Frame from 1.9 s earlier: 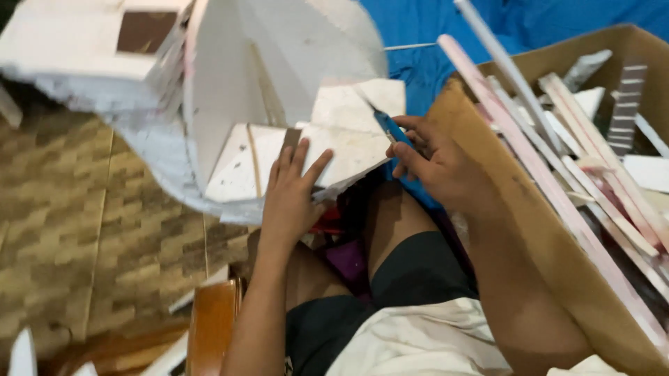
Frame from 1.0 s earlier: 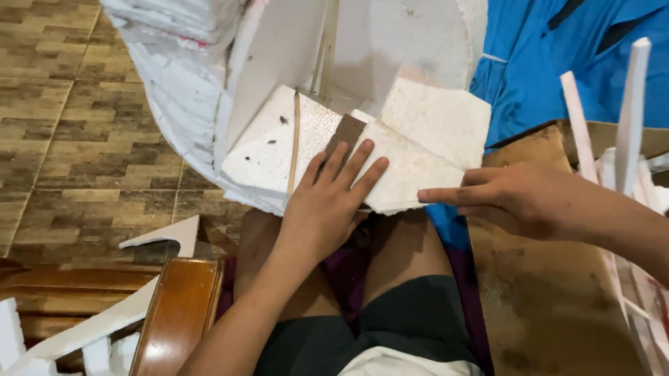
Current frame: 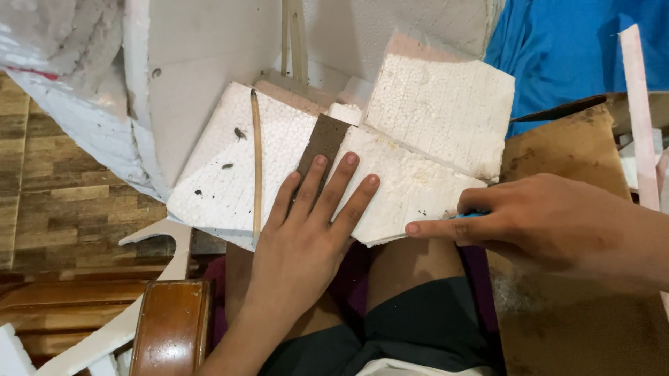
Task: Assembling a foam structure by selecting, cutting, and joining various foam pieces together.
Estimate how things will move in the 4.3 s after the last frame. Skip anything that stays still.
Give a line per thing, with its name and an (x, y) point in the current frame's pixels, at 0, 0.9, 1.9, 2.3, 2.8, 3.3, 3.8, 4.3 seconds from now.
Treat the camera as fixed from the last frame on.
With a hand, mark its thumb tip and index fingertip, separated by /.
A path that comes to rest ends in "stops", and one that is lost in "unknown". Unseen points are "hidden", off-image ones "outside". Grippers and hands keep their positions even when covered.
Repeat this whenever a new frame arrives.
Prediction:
blue utility knife: (467, 216) (460, 223) (456, 245) (464, 243) (475, 237) (490, 231) (507, 225) (516, 207)
white wedge-shaped foam piece: (402, 188) (402, 184) (397, 185) (398, 187) (400, 189) (399, 192) (397, 194) (393, 198)
left hand: (347, 228)/(370, 175) (339, 223)/(371, 172) (348, 221)/(372, 180) (350, 221)/(372, 181) (344, 223)/(370, 183) (339, 225)/(372, 185) (336, 227)/(372, 187) (339, 228)/(369, 190)
right hand: (488, 246)/(409, 230) (484, 241)/(408, 231) (479, 282)/(410, 260) (490, 288)/(420, 258) (496, 269)/(427, 249) (512, 252)/(439, 242) (528, 246)/(456, 239) (545, 223)/(463, 227)

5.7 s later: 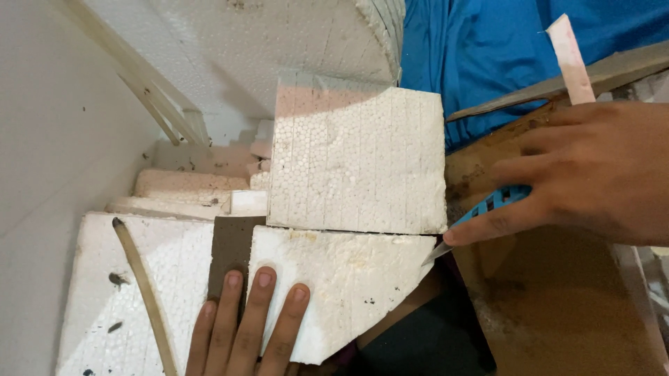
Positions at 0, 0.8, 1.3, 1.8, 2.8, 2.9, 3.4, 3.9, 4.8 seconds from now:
blue utility knife: (499, 201) (504, 188) (509, 184) (518, 180) outside (266, 367) outside hidden hidden
white wedge-shaped foam piece: (334, 287) (333, 290) (330, 290) (333, 287) outside outside outside outside outside
left hand: (292, 336)/(302, 293) (298, 343)/(301, 294) (287, 333)/(298, 295) (291, 339)/(301, 291) outside outside outside outside outside
right hand: (554, 207)/(448, 239) (556, 197)/(456, 227) (561, 190)/(461, 222) (583, 199)/(471, 214) (311, 297)/(313, 268) (246, 310)/(256, 274) outside/(266, 343) outside/(325, 367) (384, 363)/outside

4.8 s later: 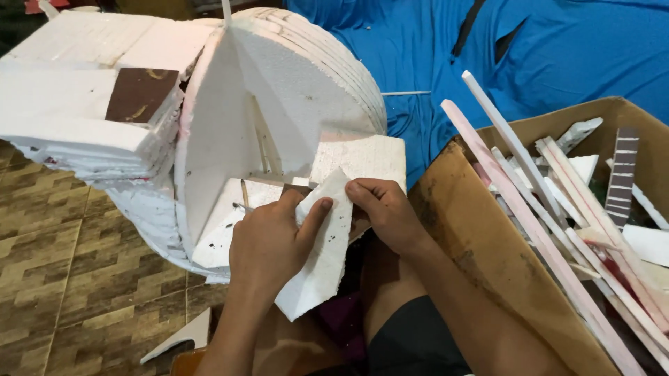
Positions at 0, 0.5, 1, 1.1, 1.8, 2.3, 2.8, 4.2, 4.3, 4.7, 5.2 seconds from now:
white wedge-shaped foam piece: (320, 249) (326, 250) (328, 253) (327, 253) (332, 254) (330, 250) (323, 248) (508, 214) (552, 208) (613, 195) (609, 198)
small white foam scrap: hidden hidden hidden hidden hidden (365, 205) (372, 205) (665, 71) hidden hidden hidden
left hand: (325, 199)/(303, 215) (332, 208)/(310, 220) (333, 208)/(314, 221) (333, 208)/(315, 222) (335, 209)/(317, 227) (337, 208)/(314, 221) (334, 202)/(313, 217) (527, 166)/(478, 170) (591, 157)/(523, 163) outside/(585, 155) (656, 145)/(584, 159)
right hand: (348, 182)/(340, 207) (354, 174)/(349, 216) (369, 179)/(344, 210) (369, 181)/(345, 211) (369, 192)/(345, 207) (345, 214)/(349, 225) (356, 206)/(356, 226) (623, 106)/(622, 123) (627, 199)/(619, 178) (645, 198)/(612, 209) (642, 195)/(617, 214)

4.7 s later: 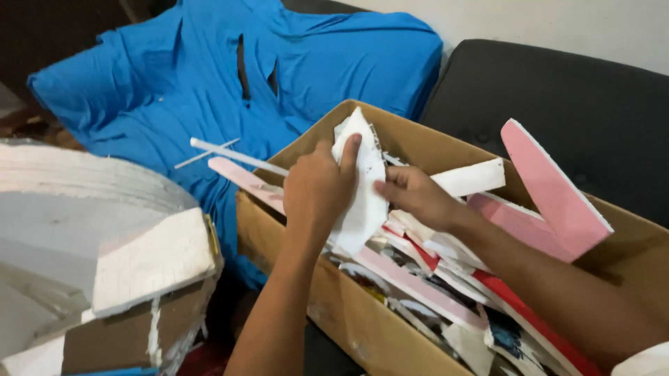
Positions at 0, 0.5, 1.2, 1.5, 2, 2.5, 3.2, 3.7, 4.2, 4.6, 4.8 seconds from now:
blue utility knife: (117, 373) (117, 373) (117, 373) (117, 373) (117, 373) (117, 373) (117, 373) (177, 291) (267, 167) (345, 166) (349, 154)
white wedge-shaped foam piece: (362, 186) (359, 190) (353, 190) (347, 192) (349, 194) (352, 197) (120, 251) outside (199, 220) (293, 182) (302, 177)
left hand: (358, 139)/(333, 163) (357, 143)/(339, 164) (340, 141)/(330, 166) (338, 142)/(330, 165) (339, 144)/(331, 165) (342, 147)/(338, 171) (86, 227)/(94, 251) outside (155, 171)/(160, 192) (270, 136)/(263, 153) (282, 135)/(273, 150)
right hand: (380, 179)/(373, 194) (372, 180)/(370, 199) (364, 209)/(373, 226) (364, 207)/(367, 234) (379, 208)/(365, 199) (377, 191)/(374, 229) (239, 241)/(243, 227) (118, 368)/(134, 337) (295, 190)/(268, 151) (373, 173)/(343, 150) (376, 164)/(351, 137)

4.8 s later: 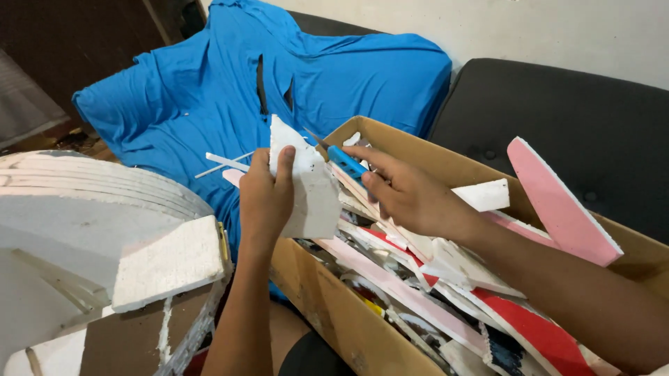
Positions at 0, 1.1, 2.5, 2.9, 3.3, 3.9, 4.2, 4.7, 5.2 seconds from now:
blue utility knife: (349, 165) (340, 176) (345, 185) hidden hidden hidden hidden hidden hidden
white wedge-shaped foam piece: (307, 186) (323, 194) (322, 192) (322, 194) (319, 190) (315, 185) stops
left hand: (289, 147)/(281, 160) (307, 156)/(299, 172) (306, 154)/(297, 170) (305, 157)/(296, 171) (307, 156)/(295, 169) (300, 153)/(290, 168) (297, 152)/(286, 167) (305, 155)/(292, 167) (301, 156)/(289, 172)
right hand: (373, 175)/(352, 150) (357, 194)/(343, 169) (361, 203)/(346, 180) (358, 207)/(344, 185) (356, 207)/(343, 187) (354, 211)/(344, 192) (350, 210)/(339, 186) (351, 217)/(341, 200) (352, 221)/(342, 201)

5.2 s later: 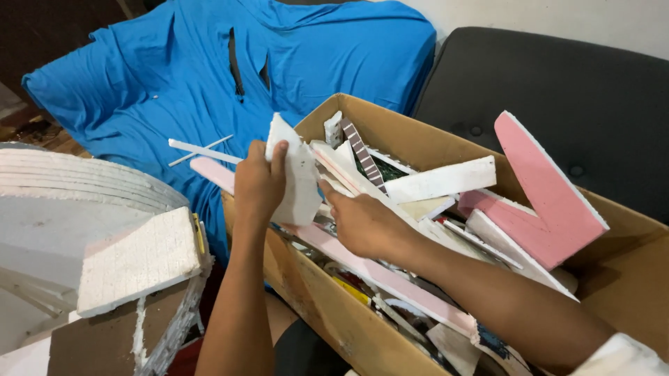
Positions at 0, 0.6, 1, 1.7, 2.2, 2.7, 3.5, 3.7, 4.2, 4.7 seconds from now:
blue utility knife: hidden hidden hidden hidden (324, 182) (318, 180) (356, 165) (345, 144) (328, 162) (245, 223)
white wedge-shaped foam piece: (297, 178) (296, 176) (281, 175) (278, 175) (282, 166) (286, 161) (272, 167) (276, 180) (263, 186) (71, 257)
left hand: (283, 141)/(272, 159) (281, 140)/(270, 156) (246, 144)/(259, 155) (240, 147)/(253, 152) (258, 139)/(253, 147) (265, 134)/(256, 144) (222, 124)/(252, 134) (221, 131)/(260, 147) (214, 140)/(251, 153) (1, 242)/outside
right hand: (338, 210)/(328, 189) (348, 217)/(337, 196) (348, 222)/(333, 195) (348, 220)/(330, 189) (347, 202)/(335, 179) (339, 201)/(326, 184) (351, 181)/(351, 156) (331, 169)/(326, 141) (311, 210)/(296, 194) (234, 221)/(209, 174)

